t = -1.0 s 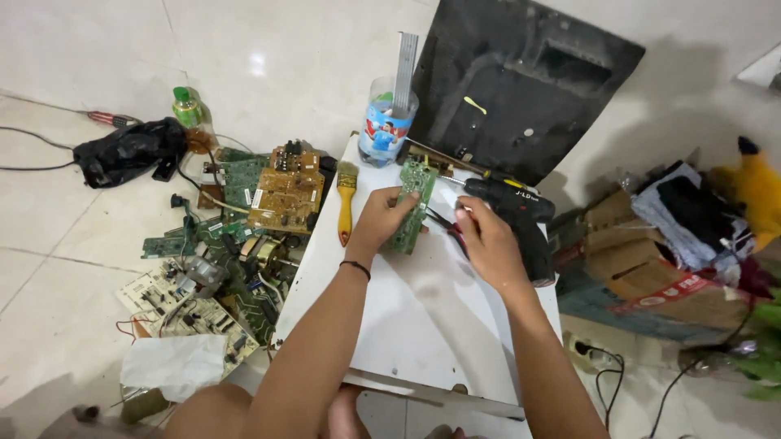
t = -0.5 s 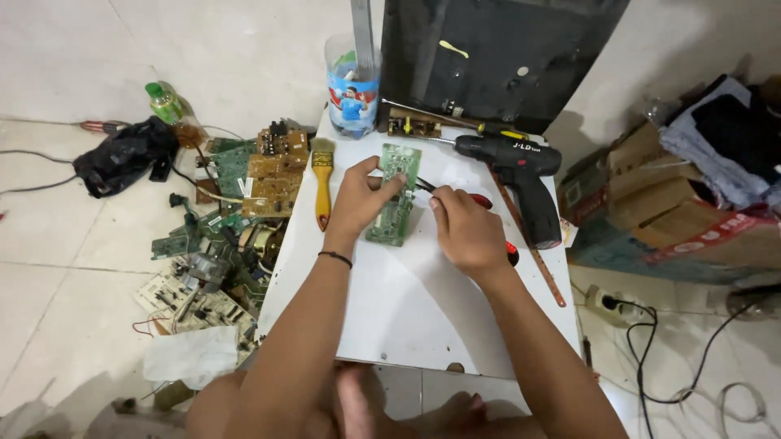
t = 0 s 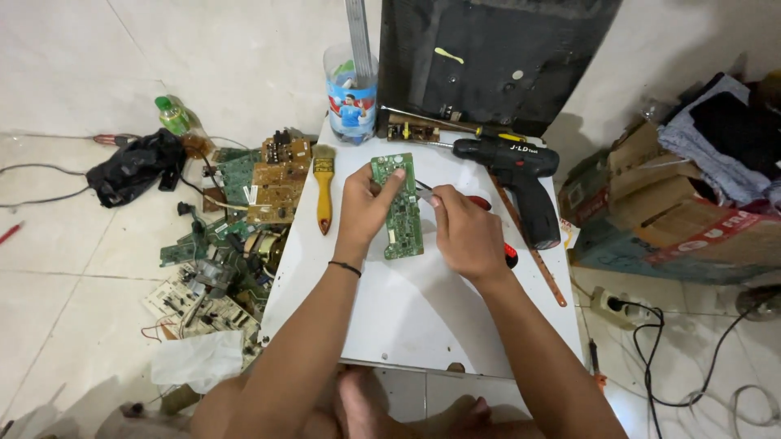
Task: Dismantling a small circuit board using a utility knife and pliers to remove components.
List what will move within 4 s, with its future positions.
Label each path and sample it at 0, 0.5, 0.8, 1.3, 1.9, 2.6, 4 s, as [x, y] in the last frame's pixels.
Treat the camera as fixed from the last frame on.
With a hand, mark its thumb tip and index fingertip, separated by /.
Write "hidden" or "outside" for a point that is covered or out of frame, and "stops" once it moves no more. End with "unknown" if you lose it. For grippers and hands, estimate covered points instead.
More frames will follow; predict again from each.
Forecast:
utility knife: [430, 198] [423, 198] [422, 199] [419, 201] [418, 203] [419, 205] [417, 211]
right hand: [439, 198]/[435, 200] [429, 202]/[426, 198] [428, 202]/[422, 195] [421, 205]/[417, 198] [422, 209]/[417, 199] [420, 209]/[415, 195] [414, 216]/[410, 200]

